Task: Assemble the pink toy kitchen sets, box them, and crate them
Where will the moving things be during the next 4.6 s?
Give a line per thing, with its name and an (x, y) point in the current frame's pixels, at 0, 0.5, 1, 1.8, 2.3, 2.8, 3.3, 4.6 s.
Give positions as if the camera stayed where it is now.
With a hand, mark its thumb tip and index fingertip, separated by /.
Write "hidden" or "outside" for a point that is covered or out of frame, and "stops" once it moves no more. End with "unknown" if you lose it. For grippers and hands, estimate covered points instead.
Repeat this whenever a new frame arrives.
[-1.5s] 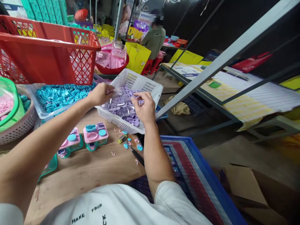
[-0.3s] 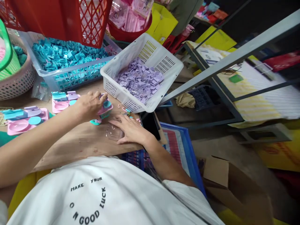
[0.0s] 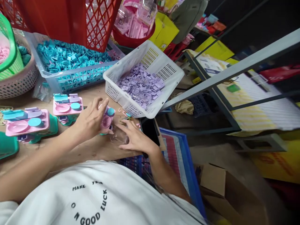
pink and teal toy kitchen set: (107, 120) (106, 122) (107, 123) (108, 120) (107, 123) (106, 123) (107, 124) (101, 104)
pink and teal toy kitchen set: (68, 108) (68, 108) (68, 108) (68, 108) (68, 108) (68, 108) (68, 108) (82, 121)
clear plastic cover: (120, 134) (117, 116) (111, 123) (115, 121) (113, 121) (113, 122) (113, 122) (103, 98)
left hand: (111, 132)/(110, 100) (108, 137)/(107, 105) (115, 138)/(110, 109) (114, 135)/(107, 109) (115, 135)/(108, 111) (113, 134)/(106, 112) (112, 135)/(107, 113) (83, 111)/(73, 107)
right hand: (121, 146)/(116, 124) (112, 129)/(98, 103) (103, 137)/(98, 113) (112, 132)/(99, 113) (106, 133)/(96, 114) (106, 134)/(99, 114) (109, 134)/(97, 114) (136, 102)/(141, 90)

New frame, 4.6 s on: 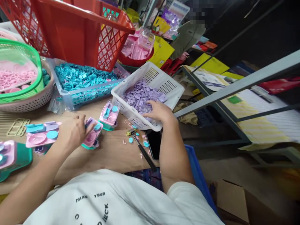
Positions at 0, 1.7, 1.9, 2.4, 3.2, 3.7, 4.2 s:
pink and teal toy kitchen set: (92, 133) (104, 138) (104, 142) (105, 144) (104, 145) (106, 145) (108, 144)
clear plastic cover: (146, 108) (125, 142) (104, 140) (105, 141) (104, 143) (105, 143) (108, 142)
left hand: (94, 124)/(84, 119) (108, 158)/(95, 121) (111, 157)/(102, 127) (110, 155)/(103, 130) (110, 155)/(102, 130) (110, 157)/(102, 131) (110, 158)/(105, 131)
right hand: (142, 114)/(145, 103) (119, 161)/(114, 124) (103, 151)/(90, 126) (106, 153)/(90, 130) (107, 155)/(89, 131) (106, 154)/(90, 132) (111, 155)/(93, 130)

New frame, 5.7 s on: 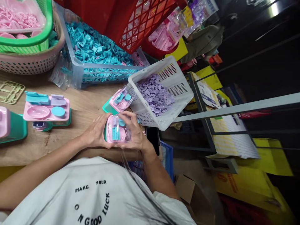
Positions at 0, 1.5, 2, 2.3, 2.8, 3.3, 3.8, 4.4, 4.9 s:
pink and teal toy kitchen set: (115, 130) (99, 102) (93, 96) (92, 99) stops
pink and teal toy kitchen set: (47, 111) (47, 111) (47, 111) (54, 114) (74, 127) (73, 130) (86, 142) (111, 135) (112, 139)
clear plastic cover: (120, 129) (103, 97) (97, 88) (96, 92) stops
clear plastic cover: hidden hidden hidden (145, 88) (140, 113) (114, 132) (113, 126) (132, 140) (114, 140)
right hand: (115, 146)/(120, 115) (91, 109)/(104, 93) (114, 103)/(114, 89) (144, 97)/(140, 92) (156, 117)/(142, 121) (113, 139)/(121, 118) (109, 133)/(112, 119) (126, 152)/(122, 134) (111, 153)/(99, 133)

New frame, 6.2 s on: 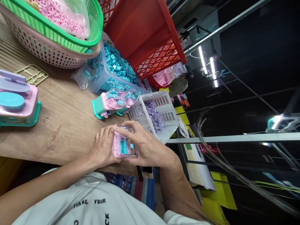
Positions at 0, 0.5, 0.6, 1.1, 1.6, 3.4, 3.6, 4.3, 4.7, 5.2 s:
pink and teal toy kitchen set: (122, 144) (121, 144) (121, 144) (121, 144) (122, 143) (121, 143) (121, 144) (124, 137) (132, 125) (131, 132)
pink and teal toy kitchen set: (17, 102) (17, 102) (17, 102) (17, 102) (17, 102) (17, 102) (17, 102) hidden hidden outside
clear plastic cover: (127, 142) (126, 142) (125, 142) (127, 143) (127, 142) (125, 142) (124, 142) (126, 136) (137, 127) (137, 127)
clear plastic cover: hidden hidden hidden hidden hidden hidden hidden hidden (165, 114) (135, 119)
right hand: (125, 156)/(113, 129) (124, 157)/(112, 128) (124, 156)/(111, 128) (123, 157)/(114, 129) (122, 157)/(112, 129) (123, 158)/(111, 129) (123, 155)/(108, 127) (111, 149)/(124, 121) (160, 116)/(168, 108) unknown

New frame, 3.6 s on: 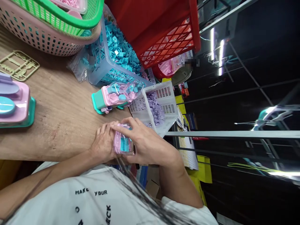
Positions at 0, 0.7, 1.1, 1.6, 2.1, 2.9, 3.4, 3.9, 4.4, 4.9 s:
pink and teal toy kitchen set: (122, 141) (125, 133) (132, 120) (132, 129) (132, 129) (132, 129) (132, 129) hidden hidden hidden
pink and teal toy kitchen set: (14, 103) hidden hidden outside (10, 102) (62, 114) (82, 119) (95, 124) (97, 126) (98, 127)
clear plastic cover: (126, 139) (126, 131) (138, 122) (138, 122) (138, 122) (138, 122) (138, 122) hidden hidden hidden
clear plastic cover: hidden hidden (166, 108) (137, 115) (89, 126) (98, 142) (113, 148) (93, 132) stops
left hand: (126, 150)/(119, 123) (121, 144)/(121, 115) (124, 129)/(127, 113) outside (2, 114)/outside (77, 144)/(50, 98) (91, 141)/(68, 107) (96, 142)/(80, 112) stops
right hand: (124, 152)/(110, 126) (112, 145)/(125, 116) (161, 110)/(169, 102) unknown

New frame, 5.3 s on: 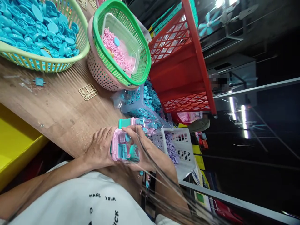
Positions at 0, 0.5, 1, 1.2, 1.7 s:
clear plastic cover: (128, 146) (126, 145) (122, 145) (127, 145) (128, 145)
right hand: (126, 160)/(120, 129) (129, 159)/(115, 130) (123, 157)/(112, 134) (122, 160)/(113, 130) (125, 161)/(118, 129)

